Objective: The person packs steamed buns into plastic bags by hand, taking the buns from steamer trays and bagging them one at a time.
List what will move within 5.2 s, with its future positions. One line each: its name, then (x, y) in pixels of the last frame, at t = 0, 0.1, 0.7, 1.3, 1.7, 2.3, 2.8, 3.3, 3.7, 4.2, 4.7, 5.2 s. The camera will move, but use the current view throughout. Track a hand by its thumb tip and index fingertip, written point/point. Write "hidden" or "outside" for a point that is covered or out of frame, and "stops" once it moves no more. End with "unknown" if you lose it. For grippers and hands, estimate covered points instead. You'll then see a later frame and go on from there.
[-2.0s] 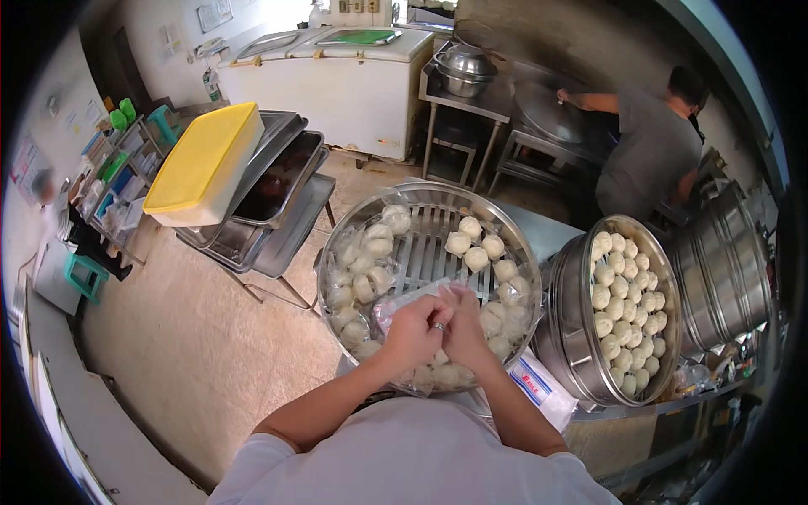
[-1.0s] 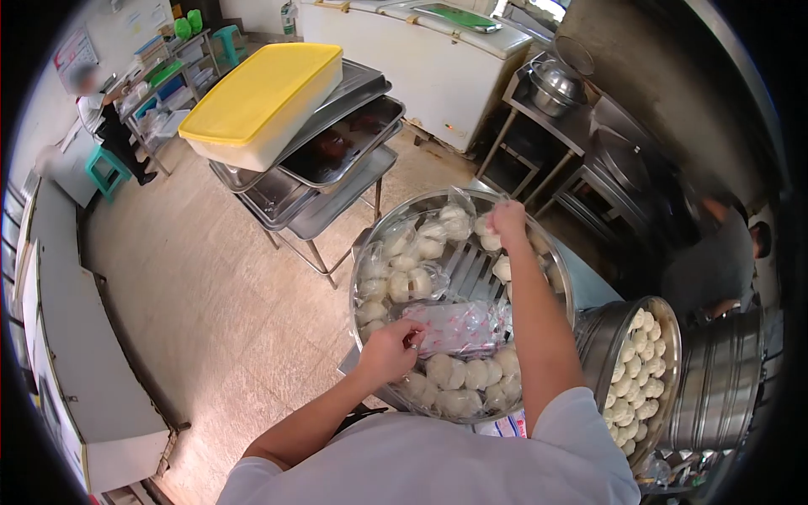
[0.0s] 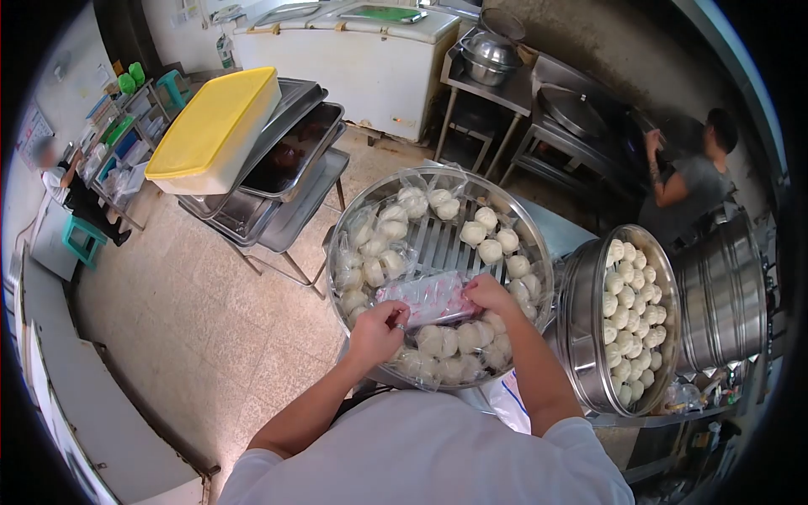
pink-printed pack of plastic bags: (429, 299) (428, 302) (409, 303) stops
clear plastic bag: hidden hidden (459, 314) (422, 269) (424, 248) (421, 247) (441, 223) (458, 288) (461, 302) (472, 276) (460, 290) (471, 289)
white steamed bun: (473, 234) (473, 234) (473, 234) (471, 231) (472, 235) (426, 276) (440, 299) (457, 327) hidden hidden hidden hidden
white steamed bun: (486, 218) (486, 218) (486, 218) (486, 218) (486, 218) (481, 217) (447, 264) (466, 315) (466, 318) (476, 300) (463, 289) (470, 252)
left hand: (405, 316)/(405, 310) (405, 315)/(405, 310) (468, 321)/(459, 311) (412, 269)/(425, 279) (405, 262)/(433, 259) (403, 254)/(427, 250) (425, 250)/(447, 243) (461, 282)/(453, 279) (466, 310)/(463, 312) (464, 317)/(460, 313) (464, 309)/(464, 302) (465, 322)/(469, 317)
right hand: (468, 295)/(467, 296) (469, 294)/(469, 296) (472, 306)/(470, 311) (474, 232)/(472, 219) (476, 236)/(476, 221) (475, 222)/(490, 207) (445, 261)/(451, 247) (468, 310)/(460, 289) (478, 300)/(468, 283) (492, 285)/(478, 284) (461, 299)/(472, 288) (459, 323)/(462, 308)

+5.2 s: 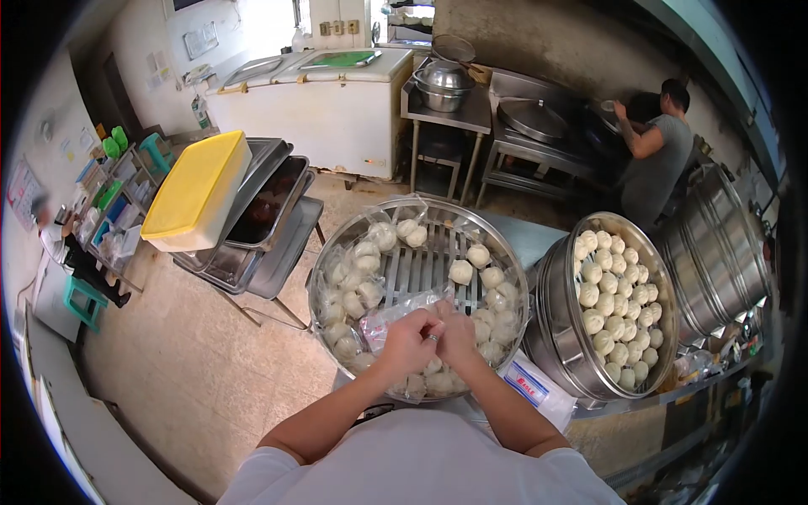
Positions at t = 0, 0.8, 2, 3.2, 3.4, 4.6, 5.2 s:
clear plastic bag: (442, 304) (441, 221) stops
white steamed bun: (436, 271) (441, 231) (450, 230) stops
clear plastic bag: hidden hidden (436, 300) (397, 288) (418, 279) (432, 303) (437, 317)
white steamed bun: (461, 271) (461, 271) (461, 271) (445, 270) (409, 300) (446, 343) hidden
white steamed bun: (478, 255) (478, 255) (478, 255) (478, 255) (478, 251) (448, 334) (435, 335)
left hand: (434, 333)/(436, 327) (392, 314)/(388, 301) (441, 329)/(435, 322) (388, 281)/(414, 286) (391, 283)/(413, 286) (402, 292)/(398, 284) (431, 324)/(433, 325)
right hand: (434, 337)/(435, 323) (439, 212)/(443, 214) (436, 305)/(435, 317) (433, 277)/(444, 269) (446, 257)/(454, 252) (452, 320)/(443, 314) (441, 315)/(437, 301)

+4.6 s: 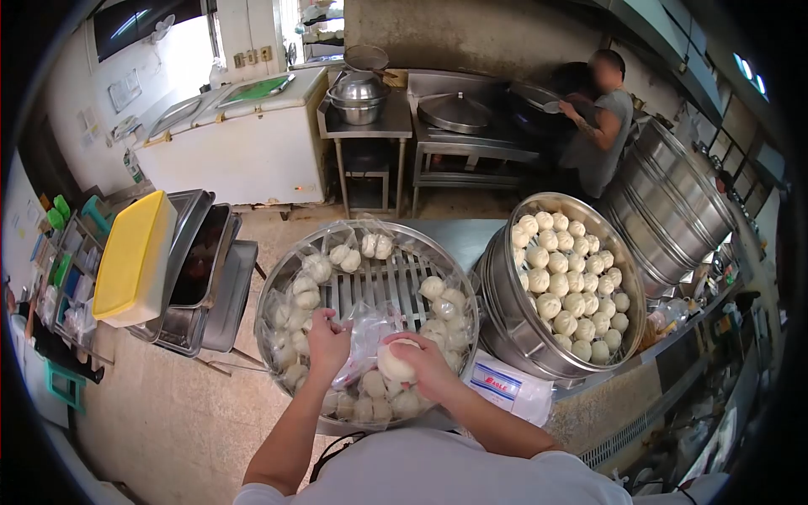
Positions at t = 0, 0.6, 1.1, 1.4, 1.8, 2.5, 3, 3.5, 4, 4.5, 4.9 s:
clear plastic bag: (372, 331) (381, 341) (362, 321) (381, 313) (381, 332) (378, 330) (378, 335) (373, 362) (383, 362) (401, 253) (404, 252)
white steamed bun: (394, 369) hidden hidden hidden hidden hidden hidden hidden hidden (398, 257) (398, 254)
white steamed bun: (398, 356) (387, 358) (385, 352) (393, 334) (386, 338) (375, 337) (369, 342) (376, 355) (384, 367) (410, 262) (411, 256)
left hand: (343, 325)/(337, 317) (375, 353)/(377, 354) (384, 364)/(383, 358) (381, 362)/(382, 357) (388, 357)/(381, 349) (386, 359)/(385, 356) (394, 362)/(391, 361) (362, 348)/(365, 349) (402, 383)/(389, 345) (365, 355)/(344, 332) (353, 357)/(341, 340)
right hand: (392, 347)/(384, 341) (385, 340)/(379, 325) (390, 334)/(376, 338) (402, 323)/(390, 323) (384, 346)/(388, 326) (385, 353)/(384, 324) (378, 361)/(373, 338) (376, 368)/(375, 350) (369, 347)/(376, 347) (396, 232)/(403, 234) (397, 294)/(402, 293)

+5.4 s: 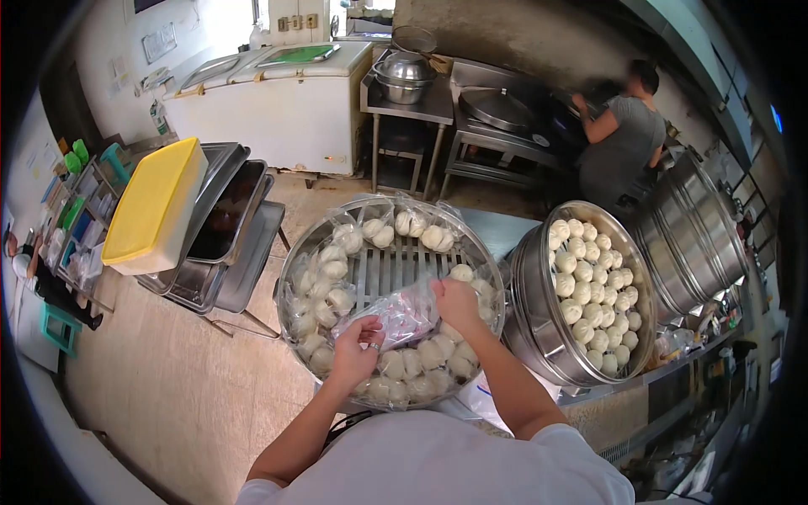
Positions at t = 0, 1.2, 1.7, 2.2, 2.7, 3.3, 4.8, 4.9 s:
pink-printed pack of plastic bags: (394, 319) (368, 330) stops
clear plastic bag: (410, 307) (399, 320) (367, 321) (364, 327) (406, 299) (454, 292) (419, 311) (418, 307)
white steamed bun: (462, 274) (462, 274) (459, 273) (440, 270) (401, 338) (449, 329) (429, 358) (431, 353)
white steamed bun: hidden hidden hidden hidden (564, 282) (565, 281) (440, 346) (442, 342)
left hand: (384, 336)/(377, 320) (368, 332)/(366, 322) (345, 342)/(339, 324) (349, 354)/(345, 354) (384, 313)/(402, 303) (435, 302)/(451, 298) (414, 329)/(415, 326) (407, 335)/(407, 334)
right hand: (436, 290)/(438, 293) (419, 324)/(420, 327) (453, 271)/(455, 262) (431, 276)/(446, 262) (423, 347)/(425, 325) (565, 287)/(572, 277) (438, 331)/(432, 306) (442, 326)/(427, 307)

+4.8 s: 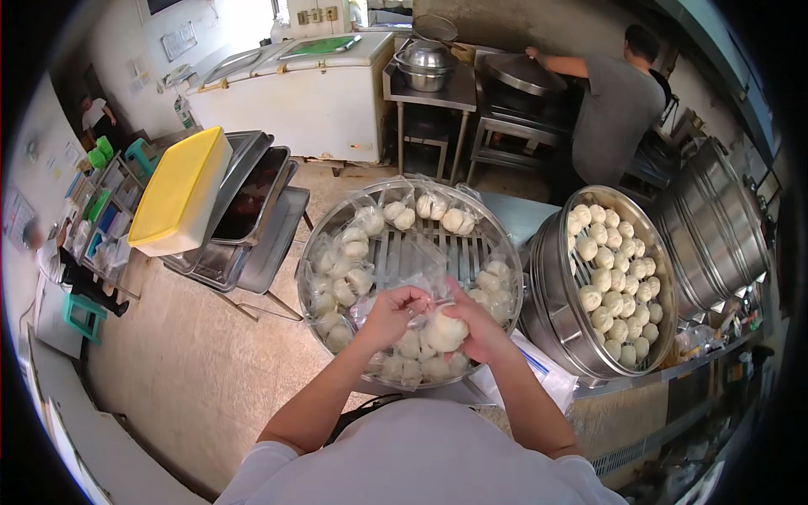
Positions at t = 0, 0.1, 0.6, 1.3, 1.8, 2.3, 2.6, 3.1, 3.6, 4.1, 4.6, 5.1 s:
clear plastic bag: (432, 288) (432, 284) (420, 283) (397, 283) (419, 273) (424, 282) (424, 291) (409, 302) (422, 317) (482, 234) (484, 255) (484, 255)
white steamed bun: (441, 336) (443, 331) hidden hidden hidden hidden hidden hidden hidden (477, 233) stops
white steamed bun: (451, 323) (454, 319) (438, 316) (415, 294) (419, 297) (424, 301) (426, 303) (404, 320) (420, 327) (485, 245) stops
left hand: (426, 306)/(427, 302) (420, 312)/(419, 310) (427, 321)/(420, 319) (412, 324)/(411, 319) (425, 314)/(420, 308) (420, 328)/(419, 321) (427, 335)/(425, 330) (416, 349)/(415, 346) (409, 304)/(409, 307) (423, 294)/(415, 284) (425, 289)/(420, 277) (414, 286)/(428, 272)
right hand: (449, 307)/(446, 284) (454, 303)/(442, 286) (448, 297)/(436, 293) (430, 279)/(418, 279) (423, 315)/(431, 288) (425, 324)/(427, 306) (427, 318)/(440, 289) (413, 336)/(413, 301) (425, 306)/(430, 302) (488, 221)/(490, 223) (467, 256)/(469, 247) (441, 289)/(435, 272)

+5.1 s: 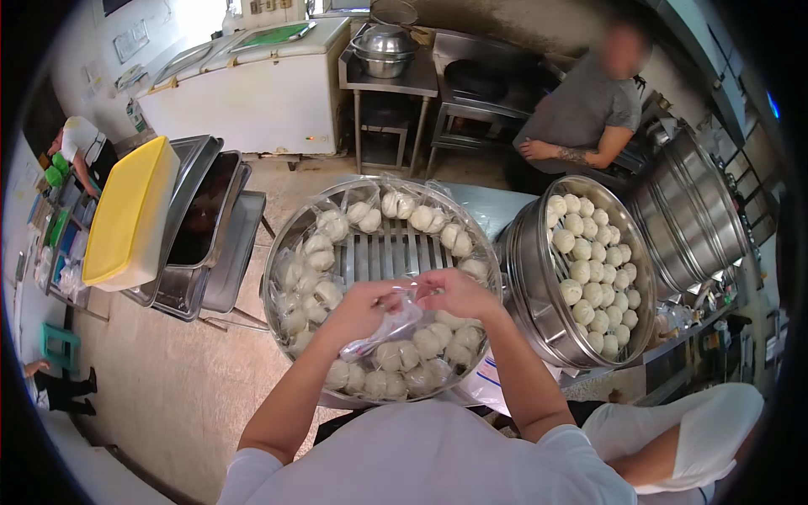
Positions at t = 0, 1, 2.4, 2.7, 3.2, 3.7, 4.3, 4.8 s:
clear plastic bag: (401, 303) (415, 326) (580, 301) (548, 291) (549, 318) (582, 268) (579, 252) (613, 269)
white steamed bun: hidden (583, 290) (583, 290) (583, 290) (573, 294) (583, 297) (589, 280) (630, 303)
white steamed bun: hidden (594, 311) (594, 311) (594, 311) (594, 311) (594, 311) (638, 293) (639, 298)
left hand: (392, 305)/(406, 288) (402, 329)/(399, 322) (569, 308)/(565, 314) (541, 311)/(536, 303) (552, 337)/(550, 346) (574, 285)/(586, 274) (575, 270)/(585, 260) (595, 274)/(583, 269)
right hand: (422, 304)/(413, 285) (425, 343)/(427, 351) (627, 327)/(624, 320) (611, 307)/(608, 299) (578, 301)/(574, 287) (615, 292)/(611, 271) (636, 300)/(628, 285) (648, 288)/(628, 282)

